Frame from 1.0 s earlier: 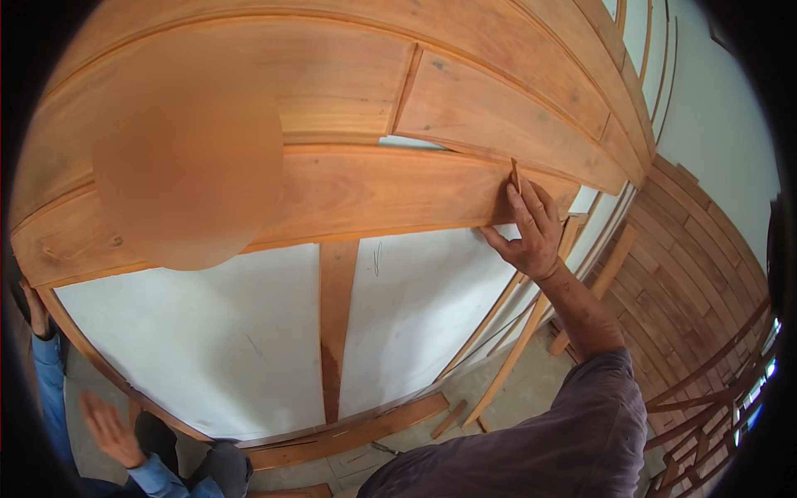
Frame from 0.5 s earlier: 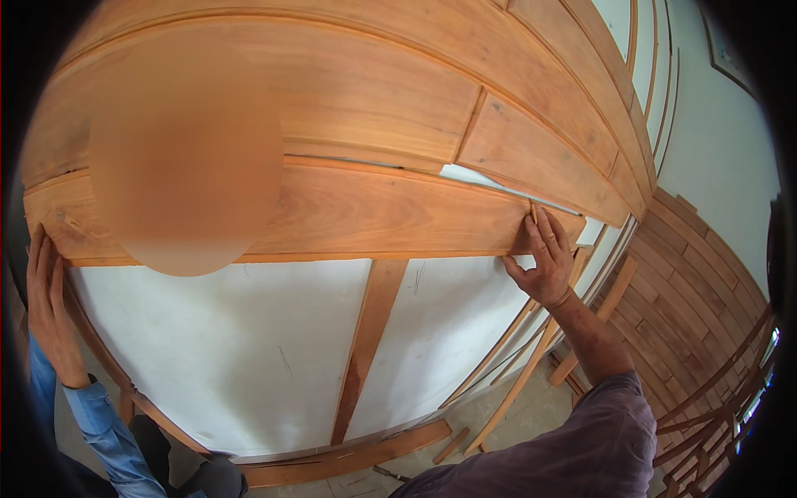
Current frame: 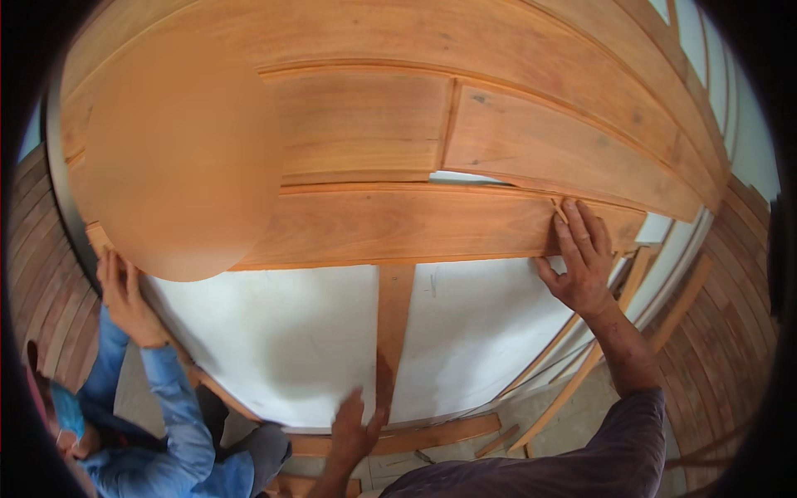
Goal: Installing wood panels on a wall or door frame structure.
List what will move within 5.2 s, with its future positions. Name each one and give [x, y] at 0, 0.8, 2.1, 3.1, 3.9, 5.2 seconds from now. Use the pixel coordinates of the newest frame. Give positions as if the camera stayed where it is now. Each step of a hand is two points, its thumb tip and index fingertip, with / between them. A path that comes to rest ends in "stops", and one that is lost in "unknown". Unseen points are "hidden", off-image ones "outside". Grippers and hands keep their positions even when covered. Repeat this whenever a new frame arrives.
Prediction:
long wooden panel board: [367, 225] [338, 229] [349, 221] [349, 221] [349, 221] hidden
small pencil: [559, 210] [540, 220] [451, 428] hidden hidden hidden
left hand: [378, 411]/[363, 396] [300, 269]/[292, 280] [331, 405]/[315, 399] outside outside outside
right hand: [548, 256]/[561, 219] [543, 256]/[545, 229] [456, 419]/[454, 419] [446, 448]/[450, 455] outside [482, 496]/[486, 495]

